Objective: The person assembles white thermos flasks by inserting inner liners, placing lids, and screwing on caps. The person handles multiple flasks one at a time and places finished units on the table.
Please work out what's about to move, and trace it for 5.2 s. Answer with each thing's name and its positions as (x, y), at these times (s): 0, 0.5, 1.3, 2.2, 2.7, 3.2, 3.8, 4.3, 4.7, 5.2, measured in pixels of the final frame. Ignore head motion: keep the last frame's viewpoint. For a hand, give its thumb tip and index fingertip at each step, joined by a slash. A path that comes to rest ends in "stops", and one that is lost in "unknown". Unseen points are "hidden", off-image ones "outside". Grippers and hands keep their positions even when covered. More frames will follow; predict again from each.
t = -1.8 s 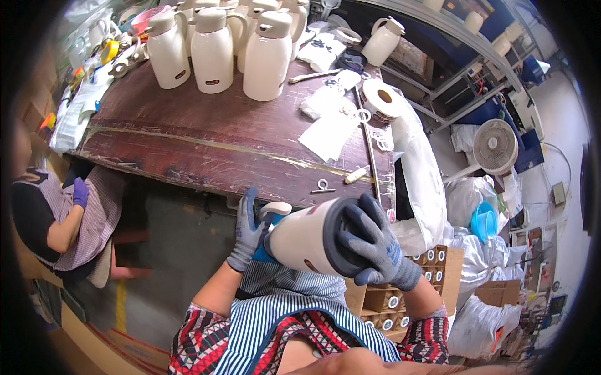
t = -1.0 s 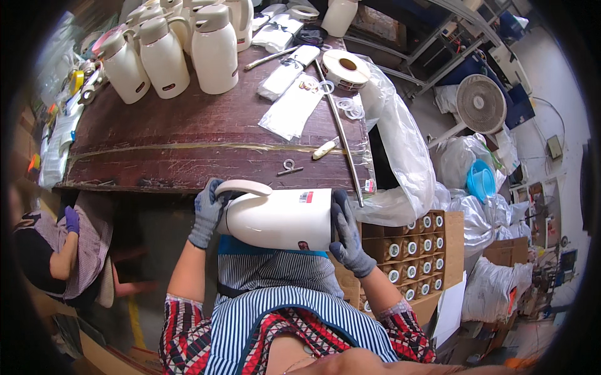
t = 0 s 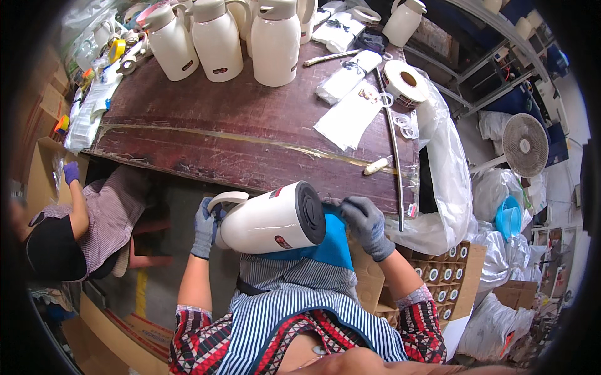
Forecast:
white thermos flask: (268, 221) (268, 228) (222, 180) (131, 92) stops
white thermos flask: (275, 44) (275, 44) (275, 44) (274, 46) (291, 207) (357, 238) (348, 238) (308, 234) (317, 254) (332, 257)
silver glass inner liner: hidden hidden hidden hidden (406, 298) (425, 276) (411, 259) (380, 259) (373, 265) hidden
black round base cap: (311, 213) (310, 230) hidden hidden hidden hidden hidden hidden hidden hidden
small metal T-shaped key: (333, 206) (317, 236) hidden (335, 168) stops
left hand: (219, 207)/(218, 203) (230, 196)/(228, 193) (165, 159)/(158, 141) (284, 7)/outside (238, 194)/(237, 173) (348, 242)/(352, 198) (406, 286)/(407, 221) (281, 193)/(281, 171) (281, 210)/(283, 192) (301, 216)/(300, 196)
right hand: (341, 219)/(339, 208) (331, 249)/(321, 251) (339, 205)/(336, 198) (327, 216)/(333, 195) (403, 295)/(418, 291) (425, 280)/(438, 269) (405, 288)/(415, 270) (403, 277)/(403, 253) (373, 276)/(378, 245) (358, 277)/(360, 254)

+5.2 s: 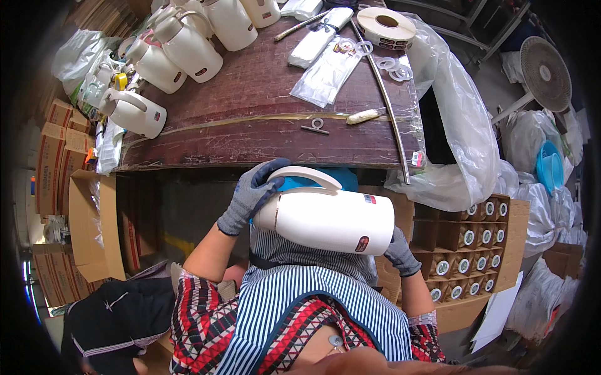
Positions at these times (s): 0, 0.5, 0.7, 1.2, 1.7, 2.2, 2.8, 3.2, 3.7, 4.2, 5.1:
white thermos flask: (329, 220) (333, 219) (334, 223) (333, 221) (334, 226) (331, 224) (335, 228) (253, 193) (192, 214) (246, 233) (307, 226)
silver glass inner liner: hidden hidden hidden hidden hidden hidden hidden (265, 197) (252, 219) (239, 239) (314, 229)
black round base cap: hidden hidden hidden hidden hidden hidden hidden hidden hidden (348, 139) (290, 163)
left hand: (282, 180)/(284, 162) (288, 181)/(291, 162) (292, 183)/(296, 161) (291, 180)/(297, 160) (294, 185)/(299, 163) (288, 183)/(291, 163) (285, 187)/(289, 166) (278, 179)/(281, 173) (251, 168)/(254, 165) (261, 181)/(266, 177) (286, 169)/(297, 165)
right hand: (367, 243)/(371, 217) (370, 240)/(376, 212) (371, 242)/(372, 218) (367, 246)/(373, 218) (372, 238)/(376, 219) (363, 254)/(372, 225) (369, 253)/(372, 229) (362, 190)/(357, 168) (413, 117)/(416, 125) (381, 164)/(371, 154) (301, 177)/(289, 154)

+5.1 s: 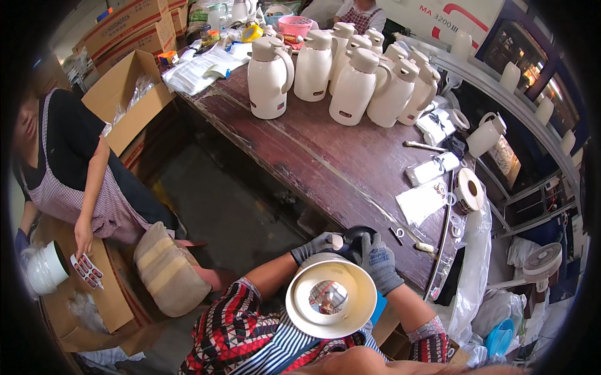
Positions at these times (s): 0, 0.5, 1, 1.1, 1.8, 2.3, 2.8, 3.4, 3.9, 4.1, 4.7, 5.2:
white thermos flask: (329, 292) (346, 289) (350, 294) (348, 295) (346, 297) (310, 255) (313, 241) (362, 285) (385, 289) (391, 290) (397, 294) (393, 300)
silver glass inner liner: (329, 297) (350, 296) (355, 305) (348, 306) (347, 309) (317, 255) (326, 241) hidden hidden hidden hidden hidden
black round base cap: (358, 242) (363, 231) (367, 232) (370, 237) (380, 237) (362, 216) (397, 231) (421, 312) (424, 316) (420, 318) hidden hidden
left hand: (343, 240)/(350, 243) (347, 242)/(349, 241) (350, 250)/(353, 243) (353, 250)/(356, 244) (337, 244)/(345, 236) (269, 221)/(291, 227) (271, 210)/(274, 208) (345, 234)/(350, 225) (357, 238)/(358, 227) (366, 257)/(371, 245) (380, 269)/(385, 261) (359, 282)/(363, 277)
right hand: (359, 257)/(362, 236) (356, 252)/(370, 227) (357, 249)/(366, 223) (362, 255)/(364, 230) (395, 234)/(400, 224) (345, 226)/(358, 203) (387, 240)/(404, 208) (393, 338)/(429, 296) (418, 324)/(434, 288) (412, 312)/(434, 293) (431, 317)/(421, 293) (422, 319)/(416, 296)

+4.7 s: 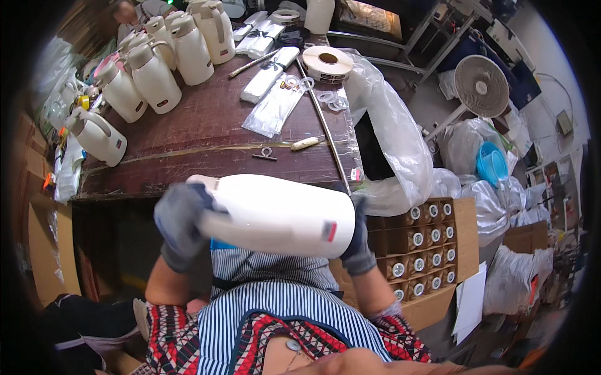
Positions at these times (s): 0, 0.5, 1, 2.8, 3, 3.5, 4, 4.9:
white thermos flask: (280, 215) (286, 224) (271, 227) (223, 202) (233, 211) (230, 213) (205, 200) (108, 158)
black round base cap: hidden hidden hidden (267, 185) (284, 198) (281, 202) hidden hidden
small metal T-shaped key: (265, 155) (265, 155) (265, 155) (270, 169) (248, 182) (255, 192) hidden hidden
left hand: (219, 210)/(213, 201) (222, 233)/(215, 227) (221, 226)/(218, 222) (181, 206)/(187, 204) (186, 204)/(196, 200) (193, 199)/(193, 197) (187, 205)/(182, 196) (110, 134)/(111, 130)
right hand: (359, 206)/(332, 190) (349, 216)/(324, 197) (343, 212)/(323, 200) (281, 179)/(275, 167) (267, 182)/(255, 170) (275, 201)/(262, 189) (287, 184)/(285, 180) (243, 150)/(243, 153)

